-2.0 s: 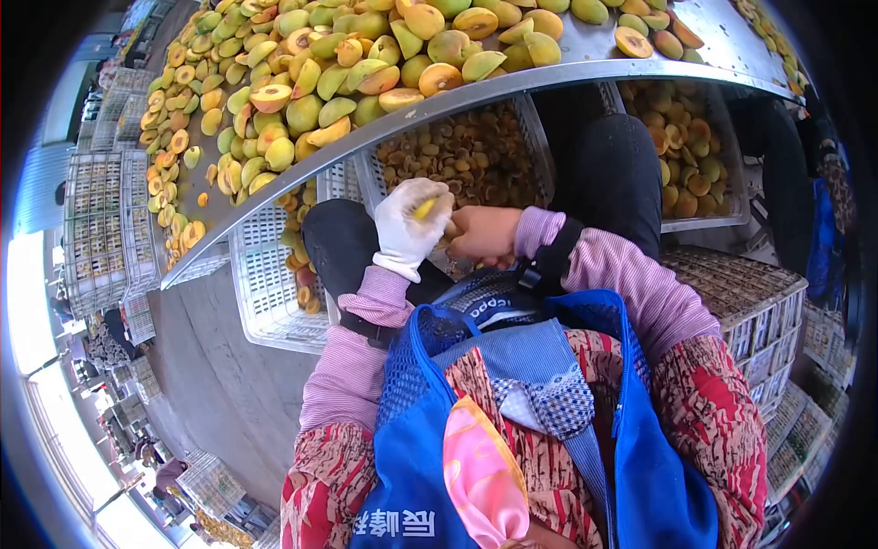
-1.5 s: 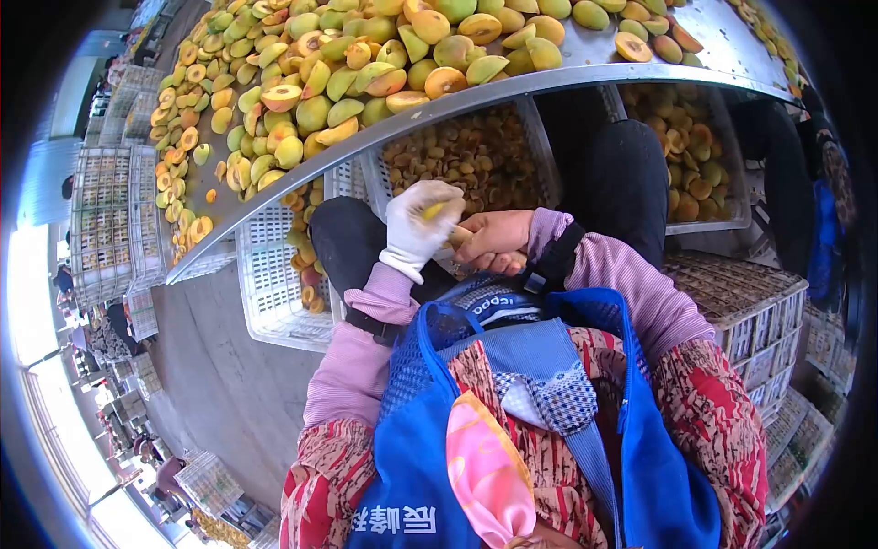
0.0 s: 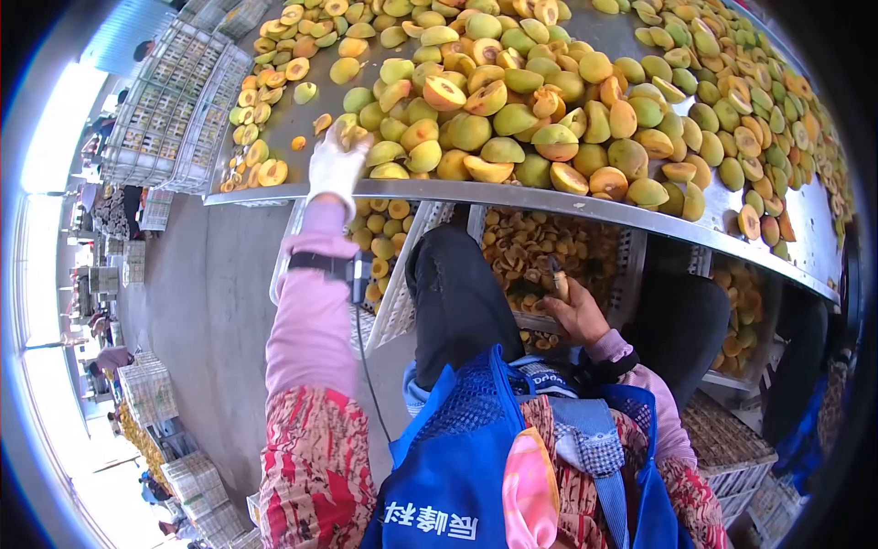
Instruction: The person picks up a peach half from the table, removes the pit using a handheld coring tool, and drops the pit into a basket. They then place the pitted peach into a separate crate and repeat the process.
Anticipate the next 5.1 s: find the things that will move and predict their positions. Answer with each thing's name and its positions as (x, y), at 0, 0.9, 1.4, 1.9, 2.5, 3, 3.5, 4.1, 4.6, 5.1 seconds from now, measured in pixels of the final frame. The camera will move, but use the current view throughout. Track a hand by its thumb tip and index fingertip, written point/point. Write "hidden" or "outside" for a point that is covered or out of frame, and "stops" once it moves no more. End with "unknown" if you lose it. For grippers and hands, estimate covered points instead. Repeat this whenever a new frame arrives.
wooden-handled coring tool: (560, 281) (563, 279) (562, 265) (566, 275) (536, 289) (534, 291) (534, 281) (547, 287) (534, 284) (535, 283)
yellow peach half: (351, 136) (525, 276) (530, 269) (529, 266) (521, 275) stops
left hand: (367, 138)/(338, 125) (496, 250)/(531, 242) (523, 254)/(526, 237) (500, 243)/(525, 238) (481, 243)/(527, 249) (492, 243)/(532, 258) (488, 240)/(527, 247) (509, 236)/(531, 248) (501, 240)/(527, 250) (513, 239)/(529, 253)
right hand: (547, 301)/(550, 291) (545, 298)/(544, 281) (543, 278)/(546, 270) (545, 288)/(546, 287) (530, 309)/(548, 298) (534, 315)/(543, 297) (535, 307)/(545, 288) (545, 312)/(547, 295) (530, 308)/(544, 287) (536, 309)/(542, 290)

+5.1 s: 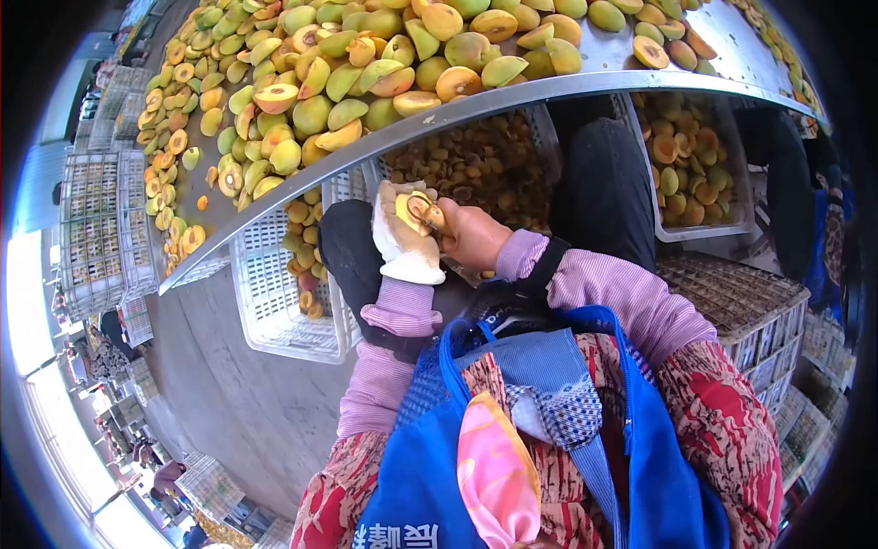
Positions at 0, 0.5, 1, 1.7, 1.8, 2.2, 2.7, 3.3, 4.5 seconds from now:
wooden-handled coring tool: (432, 217) (434, 217) (437, 224) (443, 229) (449, 233) (459, 238) (461, 236) (463, 248) (467, 196)
yellow peach half: (414, 211) (414, 211) (418, 212) (414, 221) (420, 227) (432, 234) (439, 231) (443, 225) hidden
left hand: (382, 186)/(406, 191) (373, 187)/(408, 191) (384, 184)/(416, 191) (368, 192)/(408, 199) (373, 189)/(415, 201) (406, 181)/(441, 209) (424, 182)/(451, 211) (422, 179)/(456, 207) (245, 248)/(253, 236)
right hand: (445, 240)/(444, 219) (447, 242)/(444, 220) (441, 248)/(441, 229) (447, 257)/(430, 238) (454, 254)/(436, 236) (470, 262)/(451, 247) (469, 263)/(456, 247) (460, 281)/(474, 275) (458, 221)/(463, 210)

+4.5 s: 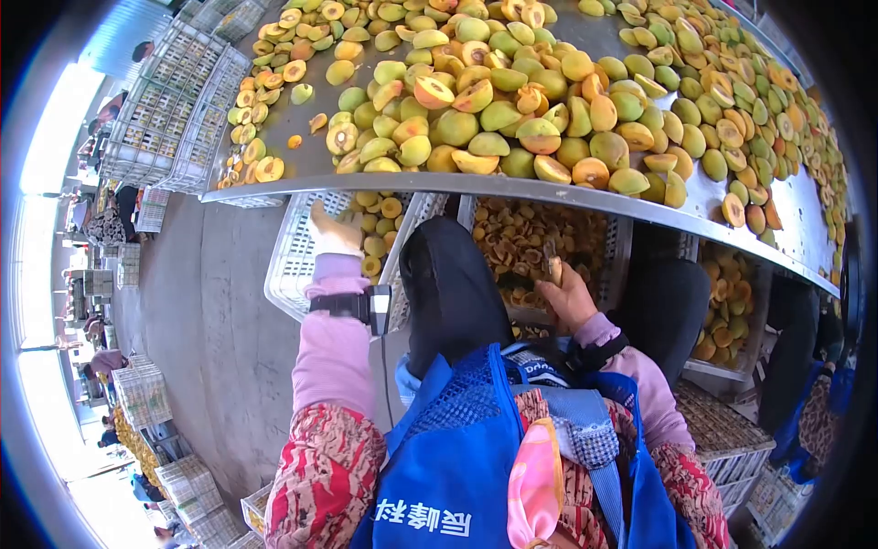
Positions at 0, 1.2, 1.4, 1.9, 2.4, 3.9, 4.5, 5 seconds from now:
wooden-handled coring tool: (554, 266) (543, 253) (558, 261) (533, 271) (528, 266) (540, 299) (549, 303) (540, 307)
pale yellow peach half: hidden (519, 275) (524, 259) (517, 252) (517, 251) (537, 286) (529, 282) (534, 292)
left hand: (326, 208)/(336, 200) (509, 251)/(522, 237) (510, 241)/(525, 232) (495, 228)/(516, 221) (485, 223)/(519, 228) (541, 254)/(544, 259) (549, 272)/(550, 267) (530, 251)/(546, 265)
right hand: (539, 284)/(544, 275) (539, 266)/(541, 247) (539, 279)/(540, 262) (524, 287)/(541, 278) (518, 281)/(534, 270) (533, 323)/(537, 323) (540, 334)/(543, 333) (532, 327)/(536, 328)

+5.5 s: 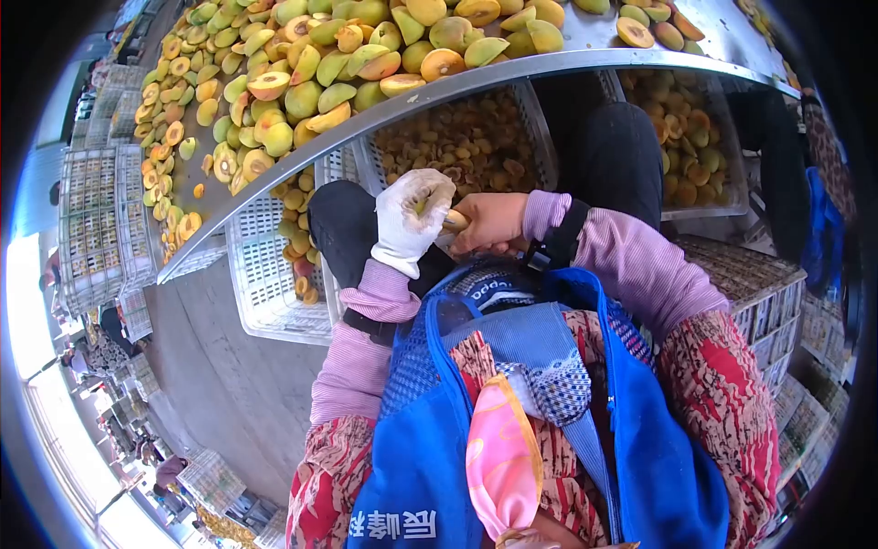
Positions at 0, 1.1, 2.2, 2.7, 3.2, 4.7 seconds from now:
wooden-handled coring tool: (453, 220) (476, 170) (448, 146) (423, 162) (455, 182) (435, 205)
pale yellow peach half: (421, 205) (259, 217) hidden hidden hidden hidden
golden yellow peach half: hidden hidden (405, 162) (381, 190) (362, 173) (412, 192)
left hand: (444, 189)/(445, 185) (244, 204)/(242, 199) (387, 167)/(398, 141) (396, 167)/(414, 163) (371, 157)/(387, 152) (373, 155)/(418, 171)
right hand: (455, 251)/(471, 246) (472, 200)/(480, 184) (422, 171)/(419, 164) (425, 176)/(412, 158) (437, 200)/(449, 198) (432, 227)/(442, 226)

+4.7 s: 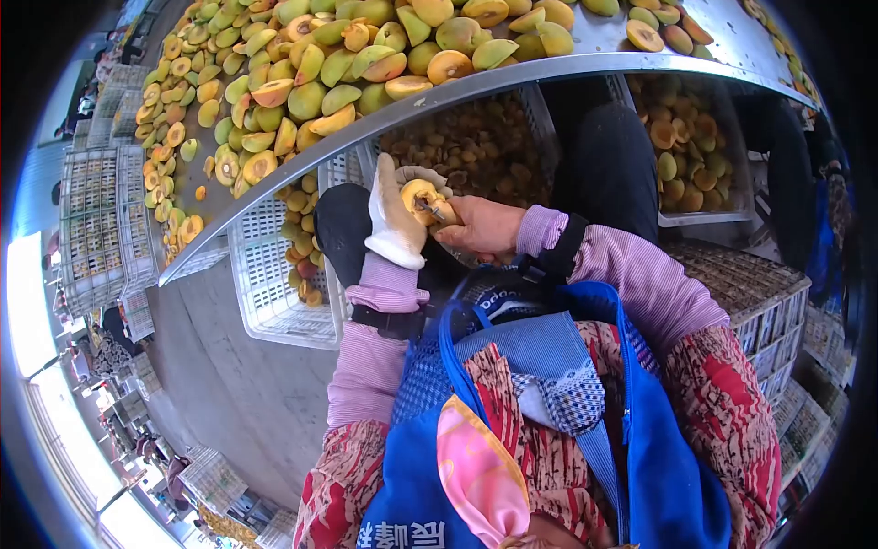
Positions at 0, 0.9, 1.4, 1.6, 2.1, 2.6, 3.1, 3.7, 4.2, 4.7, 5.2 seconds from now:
wooden-handled coring tool: (442, 211) (456, 226) (469, 234) (461, 228) (460, 201) (501, 144) (499, 107) (490, 145) (449, 184) (425, 198) (446, 193)
golden yellow peach half: (420, 200) (441, 211) (445, 211) (446, 210) (428, 199) (241, 226) (249, 330) (255, 362) stops
green-skinned peach half: (259, 166) (259, 166) (259, 166) (259, 166) (259, 166) (259, 166) (258, 159) (322, 159) (410, 189) (404, 187) (416, 181)
left hand: (379, 160)/(425, 177) (444, 186)/(448, 197) (460, 201)/(462, 203) (438, 173)/(456, 201) (386, 177)/(415, 177) (212, 225)/(217, 217) (266, 156)/(241, 157) (301, 161)/(318, 137) (359, 174)/(398, 159) (359, 172)/(396, 165) (388, 156)/(403, 164)
right hand: (439, 234)/(449, 233) (455, 251)/(465, 252) (468, 266)/(483, 261) (474, 261)/(485, 256) (470, 223)/(478, 205) (490, 160)/(504, 144) (499, 119)/(508, 100) (492, 161)/(501, 147) (438, 202)/(456, 191) (425, 218)/(438, 197) (441, 224)/(430, 202)

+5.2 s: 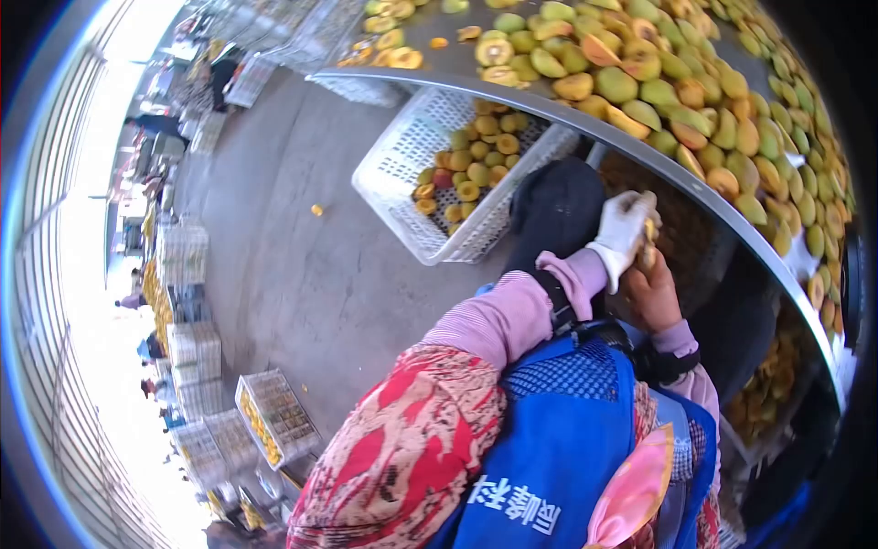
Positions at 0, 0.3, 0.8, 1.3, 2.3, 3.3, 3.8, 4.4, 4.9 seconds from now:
wooden-handled coring tool: (648, 255) (667, 237) (539, 205) (426, 103) (368, 91) hidden hidden hidden (372, 95)
golden yellow peach half: (317, 210) (317, 210) (317, 210) (317, 210) (317, 210) (317, 210) (317, 210) (317, 173) hidden
green-skinned peach half: (649, 231) (622, 216) (515, 227) (410, 129) (370, 97) (374, 98) (396, 93) (385, 95) (369, 93)
white perforated plastic crate: (460, 172) (460, 172) (460, 172) (426, 154) (446, 159) (427, 156) (427, 156) (427, 156) (439, 173)
left hand: (649, 195)/(650, 210) (621, 170)/(627, 180) (488, 182)/(500, 154) (356, 195)/(348, 193) (377, 212)/(358, 202) (294, 266)/(290, 270) (319, 210)/(316, 208) (325, 192)/(321, 176) (422, 212)/(422, 190)
right hand: (626, 271)/(630, 248) (647, 250)/(656, 232) (518, 252)/(505, 216) (416, 130)/(417, 114) (375, 94)/(370, 83) (385, 91)/(370, 87) (394, 91)/(399, 79) (388, 92)/(383, 85) (378, 85)/(372, 83)

